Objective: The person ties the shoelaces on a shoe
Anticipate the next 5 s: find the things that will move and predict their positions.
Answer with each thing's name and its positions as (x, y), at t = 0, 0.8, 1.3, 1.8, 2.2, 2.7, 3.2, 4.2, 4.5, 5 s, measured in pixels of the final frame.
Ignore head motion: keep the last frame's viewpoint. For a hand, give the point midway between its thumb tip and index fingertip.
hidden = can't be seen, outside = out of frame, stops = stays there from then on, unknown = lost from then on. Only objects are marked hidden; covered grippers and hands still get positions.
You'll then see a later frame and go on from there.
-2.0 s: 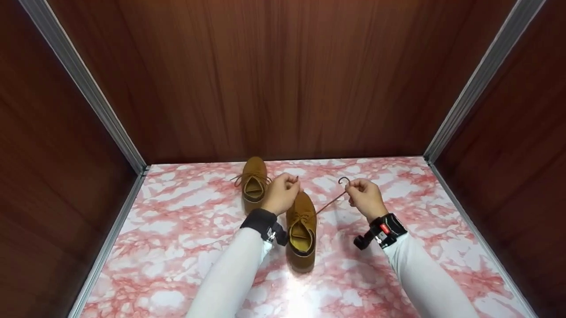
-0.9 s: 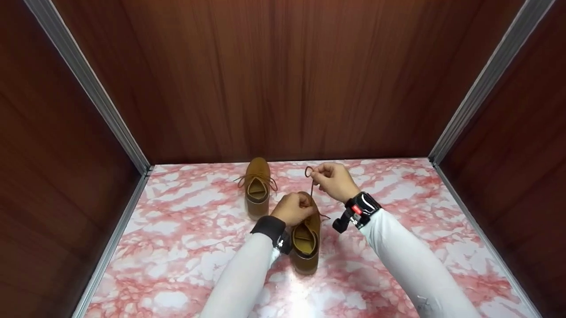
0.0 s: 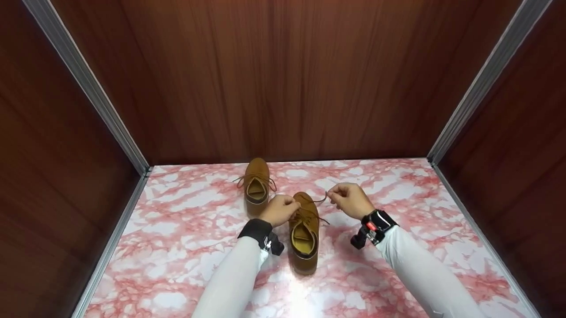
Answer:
left hand: (301, 206) (302, 205) (303, 205) (303, 204) (303, 204) (304, 202) (303, 202) (303, 203) (300, 208) (297, 216)
right hand: (332, 193) (322, 210) (318, 210) (318, 213) (319, 211) (323, 205) (322, 202) (313, 215) (311, 222) (313, 228)

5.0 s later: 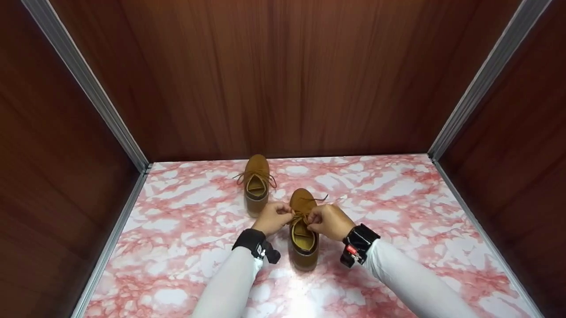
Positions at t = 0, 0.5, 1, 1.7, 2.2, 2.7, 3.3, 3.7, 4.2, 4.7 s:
left hand: (297, 213) (296, 213) (294, 216) (292, 216) (293, 218) (294, 216) (295, 213) (298, 209) (298, 198) (295, 187)
right hand: (313, 224) (316, 221) (325, 208) (311, 210) (310, 214) (315, 207) (323, 194) (332, 185) (334, 183) (336, 182)

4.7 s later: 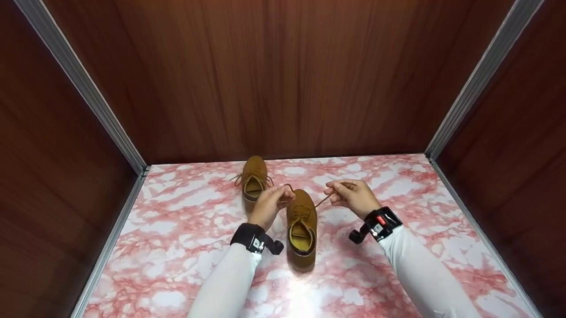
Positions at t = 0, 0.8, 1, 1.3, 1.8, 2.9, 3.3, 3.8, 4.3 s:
left hand: (291, 188) (284, 187) (279, 191) (277, 199) (277, 211) stops
right hand: (333, 182) (352, 186) (355, 191) (358, 196) (359, 202) (359, 207) (360, 207) (354, 210) (346, 212)

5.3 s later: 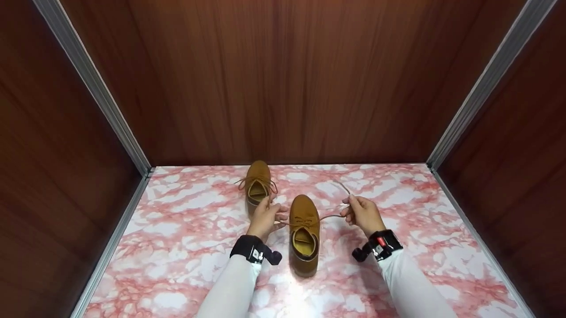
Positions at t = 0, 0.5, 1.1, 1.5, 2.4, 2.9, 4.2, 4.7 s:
left hand: (282, 197) (288, 195) (292, 196) (297, 195) (307, 199) (308, 201) (303, 199) (297, 199)
right hand: (350, 196) (346, 196) (346, 192) (345, 190) (337, 179) (336, 179) (330, 180) (320, 203)

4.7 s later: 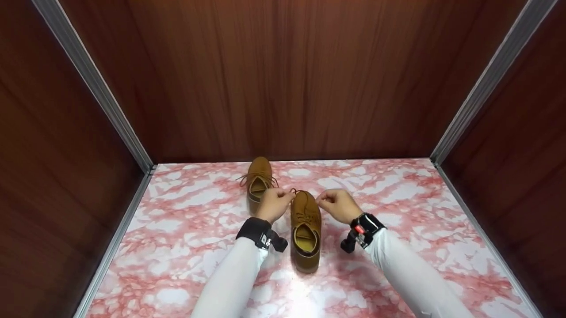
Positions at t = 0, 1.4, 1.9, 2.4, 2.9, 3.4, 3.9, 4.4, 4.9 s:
left hand: (298, 196) (302, 197) (291, 189) (305, 190) (309, 205) (304, 202) (298, 201) (298, 207) (305, 201)
right hand: (321, 199) (308, 212) (314, 215) (316, 224) (318, 223) (322, 212) (324, 198) stops

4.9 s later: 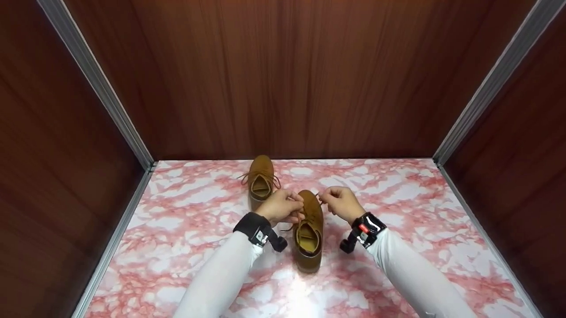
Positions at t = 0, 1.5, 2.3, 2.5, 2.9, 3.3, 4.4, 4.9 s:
left hand: (307, 201) (312, 205) (308, 208) (304, 207) (302, 207) (302, 208) (300, 211) (300, 213)
right hand: (324, 195) (323, 191) (329, 188) (329, 196) (319, 217) (316, 221) (327, 218) (319, 212)

